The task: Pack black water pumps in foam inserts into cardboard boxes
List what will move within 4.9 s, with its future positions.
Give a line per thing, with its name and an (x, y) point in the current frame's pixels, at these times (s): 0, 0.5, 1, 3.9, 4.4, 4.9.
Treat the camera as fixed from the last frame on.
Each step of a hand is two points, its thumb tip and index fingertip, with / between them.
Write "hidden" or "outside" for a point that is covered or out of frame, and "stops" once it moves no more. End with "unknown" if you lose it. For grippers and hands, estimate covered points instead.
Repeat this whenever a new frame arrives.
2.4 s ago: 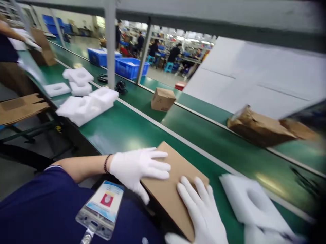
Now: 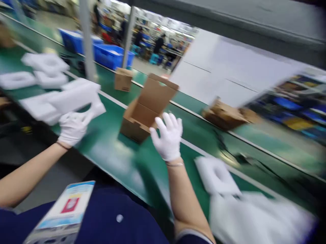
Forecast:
white foam insert with round hole: hidden (243, 229) (242, 231) (169, 176) stops
right hand: (153, 130)/(154, 121) (255, 224)/(268, 239) (261, 233)/outside (257, 242)/(255, 236) unknown

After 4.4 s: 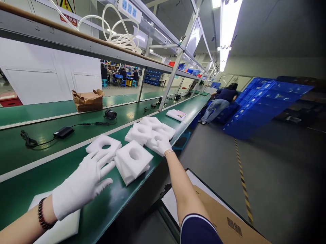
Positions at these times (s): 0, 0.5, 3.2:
left hand: (110, 177)/(118, 162) (127, 173)/(128, 164) (116, 158)/(122, 151)

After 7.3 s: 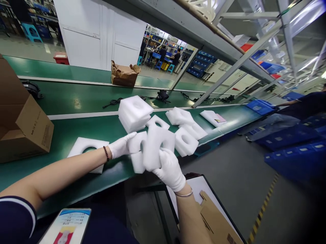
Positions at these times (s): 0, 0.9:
bunch of white foam inserts: (153, 147) (145, 155)
left hand: (138, 133)/(143, 136) (145, 144)/(144, 137)

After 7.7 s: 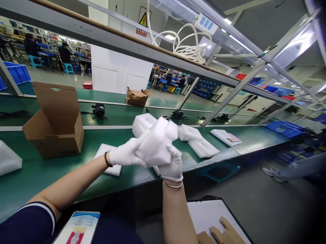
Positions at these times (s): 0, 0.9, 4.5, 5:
brown cardboard box: (55, 129) (55, 129) (61, 124) (44, 122)
bunch of white foam inserts: (157, 141) (148, 137) hidden hidden
left hand: (150, 168)/(152, 136) (144, 157)/(140, 129) (69, 143)/(71, 125) (52, 136)/(51, 131)
right hand: (168, 145)/(161, 138) (139, 154)/(140, 141) unknown

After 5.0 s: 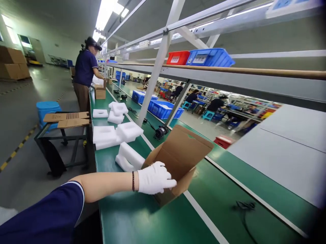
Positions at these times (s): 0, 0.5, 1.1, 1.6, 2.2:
brown cardboard box: (172, 169) (165, 163) stops
left hand: (167, 191)/(170, 187) (169, 230)/(188, 237) (230, 234)/(237, 219) outside outside

